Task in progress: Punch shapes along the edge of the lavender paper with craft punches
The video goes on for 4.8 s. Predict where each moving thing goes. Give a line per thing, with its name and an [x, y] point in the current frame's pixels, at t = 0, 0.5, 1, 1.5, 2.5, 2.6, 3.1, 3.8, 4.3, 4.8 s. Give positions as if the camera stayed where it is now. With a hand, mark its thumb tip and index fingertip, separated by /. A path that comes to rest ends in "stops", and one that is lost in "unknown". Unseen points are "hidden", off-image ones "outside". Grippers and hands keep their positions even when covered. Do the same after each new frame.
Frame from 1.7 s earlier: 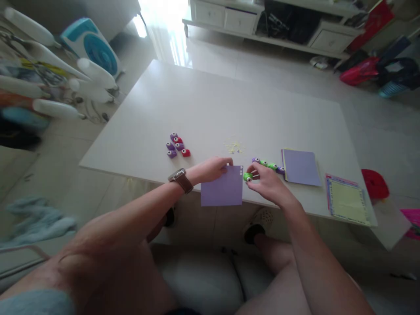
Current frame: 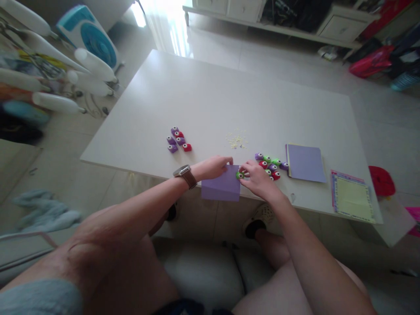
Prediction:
left hand: [224, 168]/[232, 166] [224, 172]/[232, 169] [227, 173]/[234, 165] [229, 175]/[230, 173] [241, 172]/[230, 172] [241, 173]/[230, 171] [240, 174]/[229, 170] [239, 175]/[229, 168] [242, 178]/[230, 170] [230, 185]/[230, 171]

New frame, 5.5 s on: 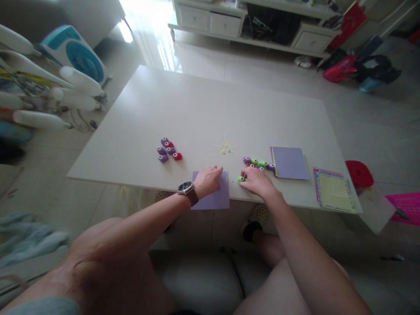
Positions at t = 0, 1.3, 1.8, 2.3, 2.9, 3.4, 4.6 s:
lavender paper sheet: [211, 191] [210, 190] [210, 190] [209, 189] [215, 183] stops
green craft punch: [241, 179] hidden [241, 184] [241, 184] [241, 176] [218, 167] hidden
left hand: [220, 187]/[220, 177] [216, 185]/[218, 185] [216, 186]/[219, 185] [216, 186]/[219, 183] [222, 185]/[228, 173] [222, 173]/[226, 165] [196, 166]/[200, 161]
right hand: [243, 182]/[243, 181] [235, 175]/[230, 171] [234, 168]/[229, 160] [237, 169]/[233, 165] [243, 178]/[239, 175] [228, 164]/[232, 161] [237, 174]/[235, 174]

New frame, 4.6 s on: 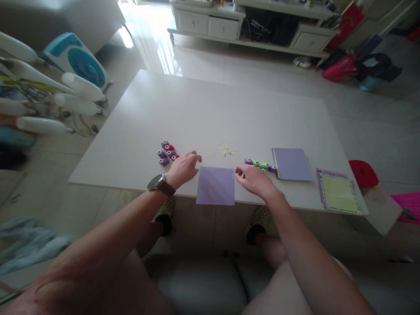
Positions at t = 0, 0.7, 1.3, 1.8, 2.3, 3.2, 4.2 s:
red craft punch: hidden [257, 168] [246, 174] [243, 176] [240, 178] [236, 176] [237, 176]
left hand: [197, 168]/[201, 164] [212, 180]/[215, 176] [208, 182]/[212, 175] [207, 180]/[214, 174] [212, 175]/[215, 174] [212, 171]/[217, 170] [213, 171]/[217, 169]
right hand: [238, 176]/[236, 176] [256, 171]/[255, 170] [247, 174]/[245, 173] [244, 176]/[242, 177] stops

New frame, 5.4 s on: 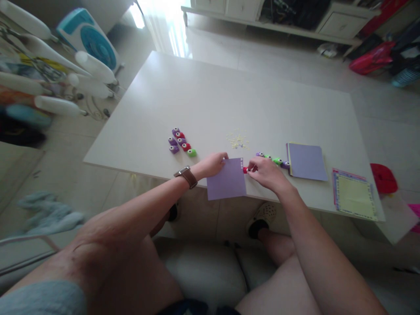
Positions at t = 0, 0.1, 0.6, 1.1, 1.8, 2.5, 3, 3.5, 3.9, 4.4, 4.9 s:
left hand: [223, 162]/[227, 161] [222, 162]/[227, 161] [223, 164]/[227, 163] [224, 170]/[229, 164] [228, 173]/[229, 172] [228, 173]/[229, 172] [228, 173]/[229, 172] [228, 173]/[229, 172] [228, 173]/[229, 172] [240, 168]/[230, 171] [242, 169]/[229, 168]
right hand: [251, 171]/[249, 172] [251, 171]/[248, 172] [246, 173]/[245, 174] [242, 174]/[242, 175] [242, 174]/[241, 174] [245, 175]/[241, 174] [245, 176]/[240, 174] [244, 176]/[240, 175] [241, 175]/[242, 170] [239, 172]/[243, 172] [236, 173]/[244, 170]

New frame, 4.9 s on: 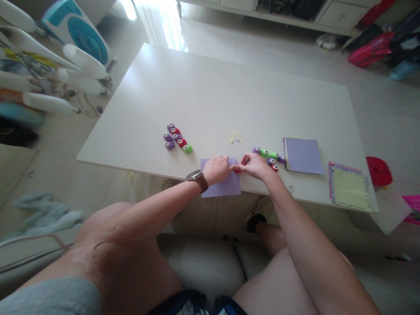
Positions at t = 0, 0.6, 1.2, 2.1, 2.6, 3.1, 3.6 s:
red craft punch: [238, 169] [237, 169] [237, 168] [249, 170] [248, 168] [253, 170] hidden
right hand: [233, 168]/[241, 165] [233, 168]/[242, 165] [234, 168]/[241, 169] [248, 170]/[250, 167] [248, 169]/[246, 169] [256, 168]/[250, 167] [252, 167]/[243, 161]

